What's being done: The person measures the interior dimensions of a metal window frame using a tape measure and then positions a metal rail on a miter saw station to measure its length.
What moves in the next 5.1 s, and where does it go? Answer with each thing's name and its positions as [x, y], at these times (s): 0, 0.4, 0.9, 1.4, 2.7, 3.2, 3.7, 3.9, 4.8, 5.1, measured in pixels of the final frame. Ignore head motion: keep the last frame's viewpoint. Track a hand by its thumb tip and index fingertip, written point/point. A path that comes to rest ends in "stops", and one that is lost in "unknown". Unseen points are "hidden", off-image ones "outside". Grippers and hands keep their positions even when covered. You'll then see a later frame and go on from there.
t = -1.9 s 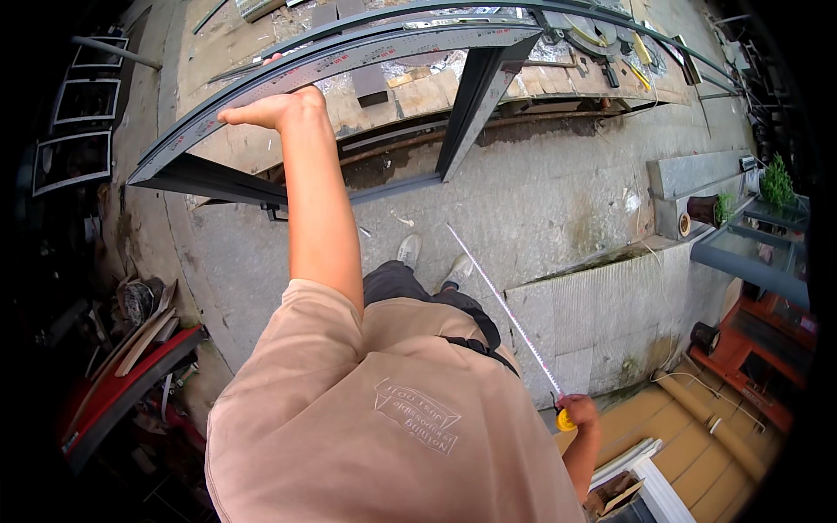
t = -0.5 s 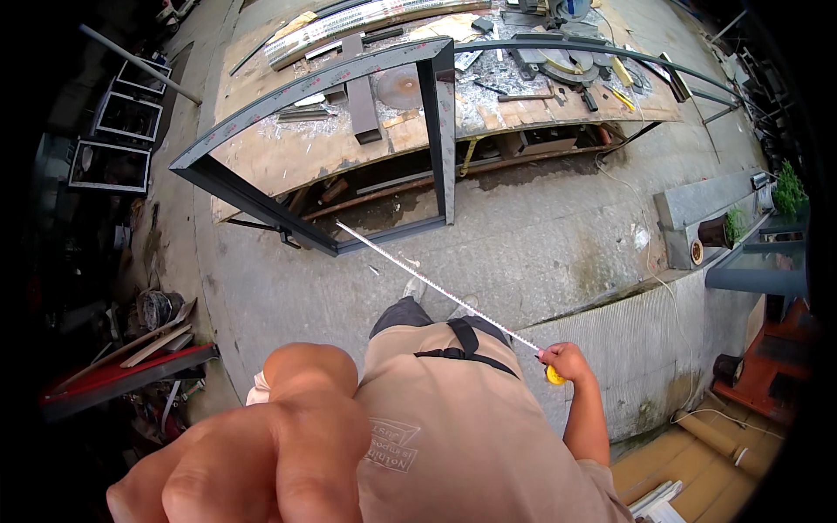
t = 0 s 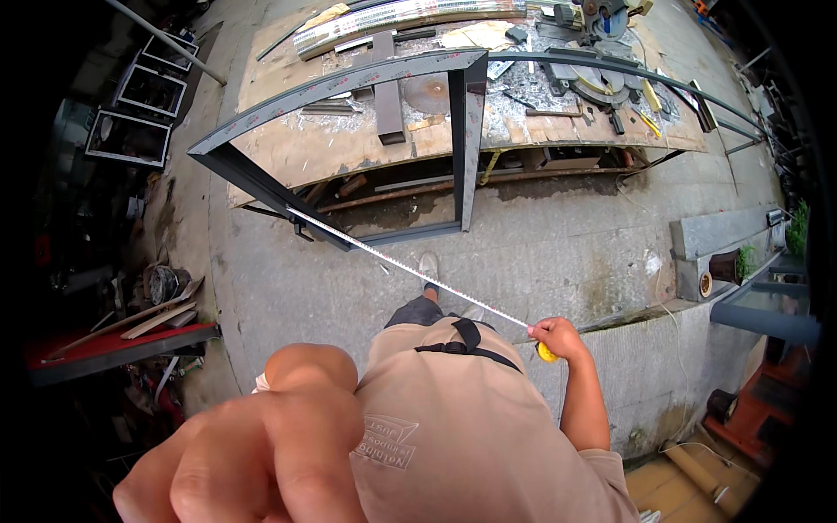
yellow tape measure: [545, 352] [547, 345] [552, 345] [574, 305] [573, 175] [572, 118] [568, 105] [574, 107] stops
left hand: outside [466, 122]/[455, 113] [472, 113]/[466, 112] [411, 178]/[411, 181] [289, 159]/[299, 154] [280, 134]/[287, 127] [262, 142]/[269, 134] [256, 139]/[264, 133] [243, 145]/[251, 137] [236, 149]/[245, 139]
right hand: [530, 331]/[535, 337] [532, 323]/[538, 329] [537, 323]/[542, 330] [555, 288]/[562, 292] [563, 166]/[572, 176] [569, 108]/[582, 117] [555, 96]/[571, 102] [552, 90]/[567, 98] [543, 86]/[557, 91] [545, 87]/[556, 92]

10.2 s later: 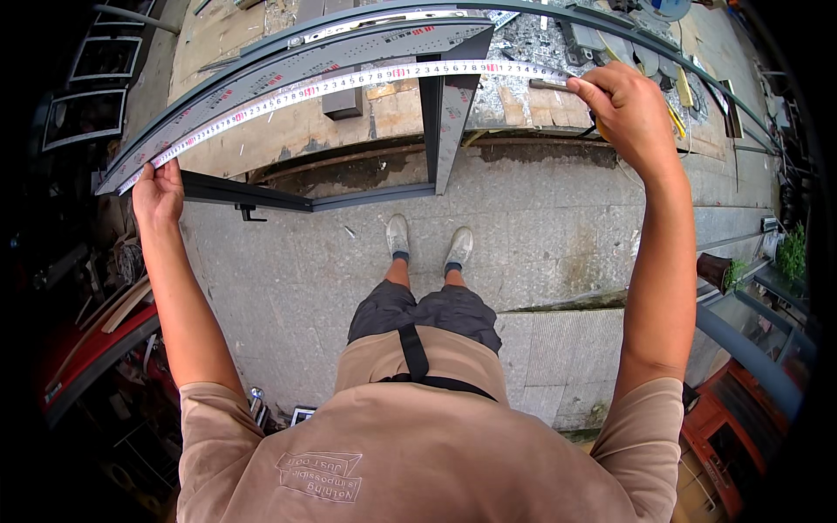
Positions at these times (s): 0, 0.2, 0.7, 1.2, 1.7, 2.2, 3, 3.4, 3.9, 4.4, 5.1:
yellow tape measure: [600, 127] [600, 127] [599, 127] [596, 125] [597, 126] [597, 126] [597, 127] [601, 135] [546, 273] [527, 293] [493, 221]
left hand: [145, 166]/[154, 150] [145, 165]/[154, 149] [147, 164]/[155, 148] [149, 164]/[158, 147] [151, 161]/[161, 146] [152, 162]/[161, 146] [152, 162]/[161, 146] [153, 161]/[163, 144] [255, 242]/[265, 235] [315, 256]/[320, 254] [358, 208]/[360, 208]
right hand: [576, 85]/[586, 84] [575, 85]/[586, 85] [573, 84]/[585, 85] [569, 85]/[582, 87] [570, 85]/[585, 89] [568, 84]/[584, 90] [570, 84]/[586, 89] [575, 92]/[589, 96] [531, 248]/[542, 255] [516, 282]/[526, 286] [489, 211]/[497, 214]

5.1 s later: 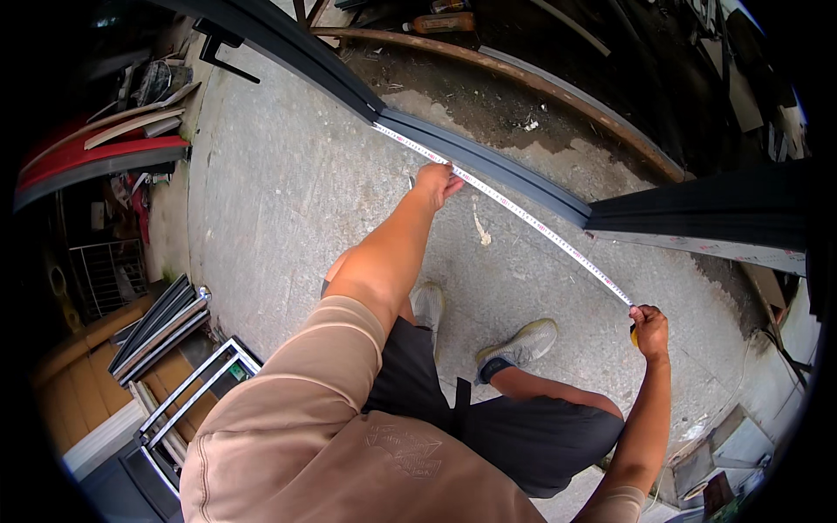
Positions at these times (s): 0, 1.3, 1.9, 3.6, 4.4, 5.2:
yellow tape measure: [636, 336] [630, 280] [630, 279] outside hidden hidden
left hand: [450, 162]/[454, 163] [432, 141]/[435, 138] [430, 136]/[435, 133] [623, 443]/[609, 431] [794, 359]/[784, 357] unknown
right hand: [633, 308]/[636, 318] [623, 264]/[627, 272] [623, 262]/[626, 269] outside unknown

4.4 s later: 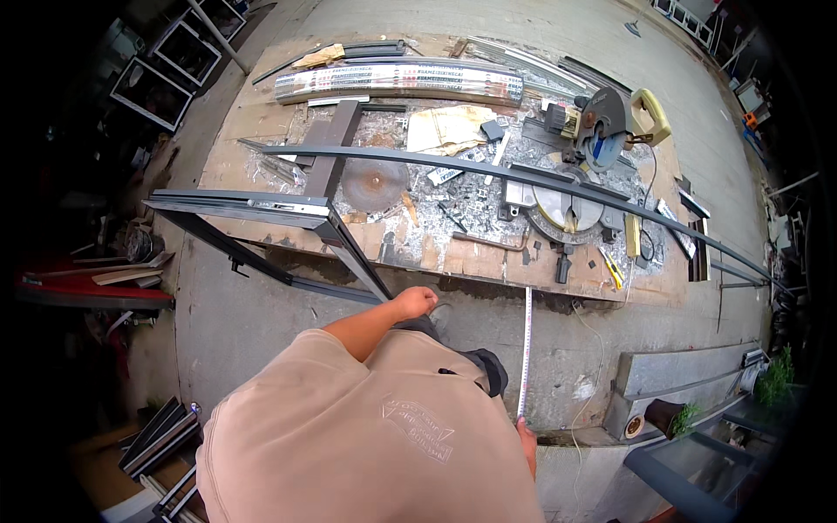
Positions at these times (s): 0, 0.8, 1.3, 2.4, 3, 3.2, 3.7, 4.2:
yellow tape measure: [526, 442] [608, 367] [599, 376] [636, 240] [706, 242] [717, 252] [729, 251] [730, 255]
long gray metal rail: [562, 187] [562, 187] [584, 206] [582, 238] [615, 210] [641, 215] [657, 212] [657, 212]
left hand: [435, 302]/[437, 304] [401, 191]/[401, 194] [384, 154]/[395, 163] [599, 214]/[600, 212] [550, 174]/[551, 158] [581, 182]/[579, 165] [599, 180]/[600, 160] [600, 181]/[601, 162]
right hand: [522, 418]/[508, 432] [606, 337]/[595, 355] [597, 340]/[586, 362] [620, 231]/[629, 223] [688, 240]/[695, 225] [698, 245]/[705, 231] [706, 244]/[712, 229] [708, 246]/[713, 231]

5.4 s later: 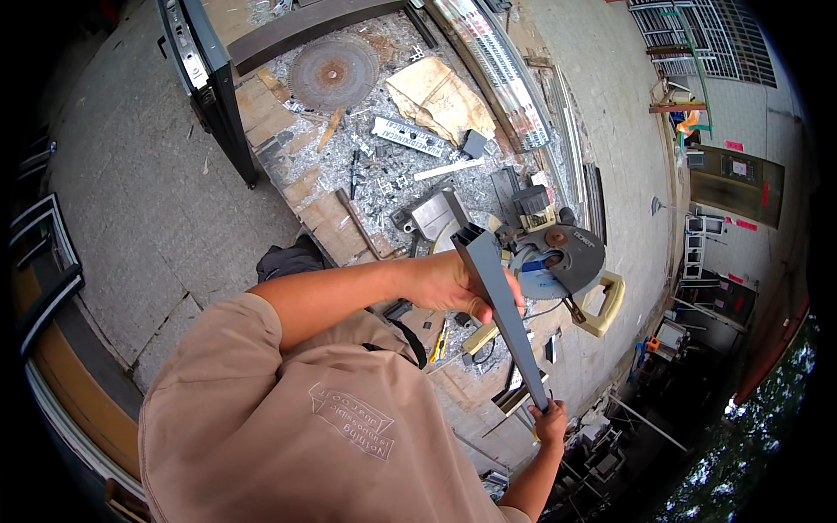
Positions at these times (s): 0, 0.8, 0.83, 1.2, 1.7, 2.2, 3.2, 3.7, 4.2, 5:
yellow tape measure: [540, 431] [526, 415] [523, 414] [499, 384] [444, 312] [406, 369] hidden hidden hidden [418, 357]
long gray metal rail: [515, 333] [490, 322] [488, 321] [458, 297] [419, 242] [430, 250] [445, 244] stops
left hand: [490, 321]/[520, 308] [474, 291]/[500, 247] [471, 289]/[495, 242] [452, 287]/[449, 275] [397, 186]/[395, 194] [347, 91]/[352, 104] outside outside outside [414, 345]/[408, 335]
right hand: [528, 411]/[543, 402] [524, 392]/[535, 389] [523, 391]/[534, 388] [494, 363]/[506, 364] [442, 288]/[463, 285] [398, 329]/[410, 321] [399, 346]/[392, 346] [390, 340]/[389, 334] [405, 340]/[408, 331] [417, 362]/[443, 319]

